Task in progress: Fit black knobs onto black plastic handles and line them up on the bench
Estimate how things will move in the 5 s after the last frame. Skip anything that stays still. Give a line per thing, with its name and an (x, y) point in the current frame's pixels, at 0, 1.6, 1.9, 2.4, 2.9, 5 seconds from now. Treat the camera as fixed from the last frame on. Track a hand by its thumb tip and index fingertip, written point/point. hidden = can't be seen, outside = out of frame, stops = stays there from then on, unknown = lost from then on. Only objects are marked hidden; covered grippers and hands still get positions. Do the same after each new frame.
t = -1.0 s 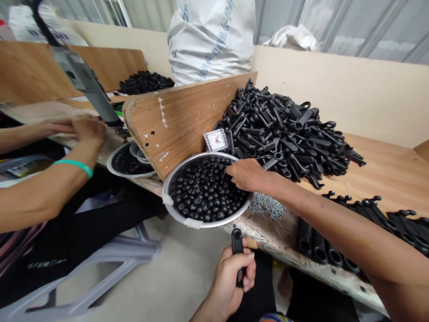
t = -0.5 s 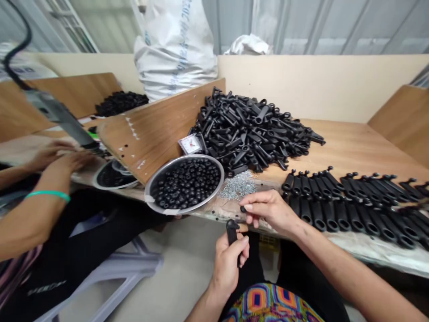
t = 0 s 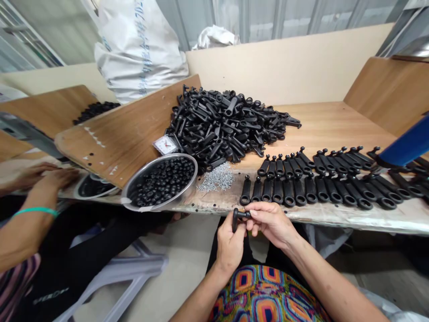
black plastic handle: (235, 221) (223, 228) (222, 227) (223, 229) (223, 221) (284, 151)
small black knob: (248, 215) (226, 213) (224, 212) (224, 212) (225, 205) (284, 139)
left hand: (243, 220)/(245, 221) (229, 219)/(234, 217) (227, 218)/(231, 224) (229, 223)/(234, 217) (230, 218)/(233, 214) unknown
right hand: (251, 214)/(244, 211) (244, 166)/(242, 169) (241, 166)/(243, 169) (240, 167)/(243, 169) (231, 178)/(234, 181) (283, 141)/(281, 140)

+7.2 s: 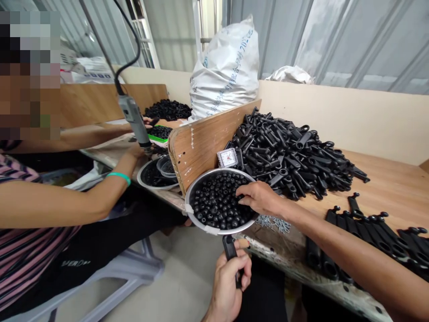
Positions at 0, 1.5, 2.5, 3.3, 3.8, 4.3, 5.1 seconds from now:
black plastic handle: (232, 259) (311, 294) (276, 285) (276, 280) (301, 299) (322, 315) (317, 305)
small black knob: (240, 197) (343, 303) (281, 266) (282, 262) hidden hidden hidden
left hand: (246, 255)/(248, 245) (320, 298)/(318, 285) (292, 289)/(292, 281) (291, 288)/(292, 280) (318, 304)/(317, 300) outside outside
right hand: (242, 203)/(236, 199) (353, 313)/(336, 290) (310, 220)/(302, 219) (297, 218)/(290, 218) (322, 264)/(313, 269) (347, 292)/(334, 297) (337, 304)/(326, 294)

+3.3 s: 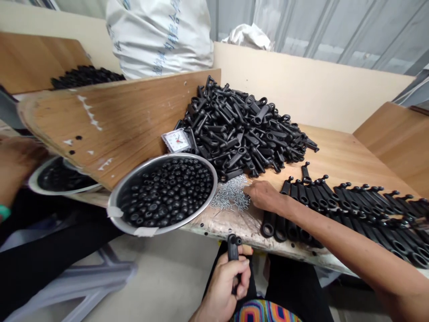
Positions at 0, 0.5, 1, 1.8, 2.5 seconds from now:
black plastic handle: (233, 259) (251, 273) (268, 281) (264, 273) (258, 270)
left hand: (245, 263)/(249, 253) (265, 272)/(265, 268) (282, 282)/(280, 292) (284, 284)/(282, 288) (278, 289)/(278, 298)
right hand: (255, 195)/(250, 197) (267, 239)/(258, 246) (286, 259)/(275, 266) (278, 271)/(271, 263) (268, 265)/(261, 261)

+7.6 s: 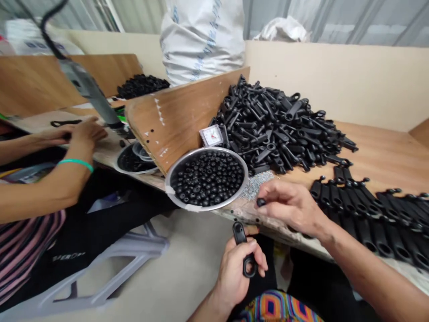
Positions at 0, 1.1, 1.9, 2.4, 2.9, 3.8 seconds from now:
black plastic handle: (244, 250) (314, 269) (301, 260) (262, 249) (261, 245) (266, 246)
small black knob: (261, 202) (357, 286) (324, 271) (267, 233) (265, 230) (269, 227)
left hand: (254, 240)/(258, 235) (325, 272)/(324, 253) (308, 262)/(306, 244) (277, 243)/(277, 236) (274, 240)/(277, 235) (280, 241)/(283, 235)
right hand: (260, 209)/(258, 204) (354, 296)/(350, 280) (326, 275)/(315, 266) (295, 182)/(290, 186) (284, 181)/(280, 182) (286, 182)/(279, 184)

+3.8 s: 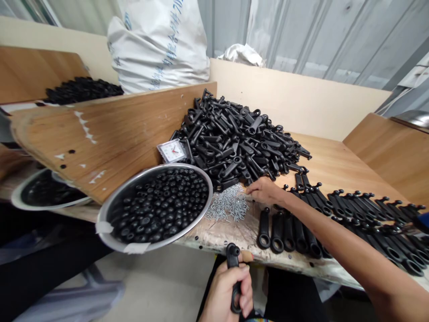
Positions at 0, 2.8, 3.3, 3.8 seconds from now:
black plastic handle: (234, 276) hidden hidden outside

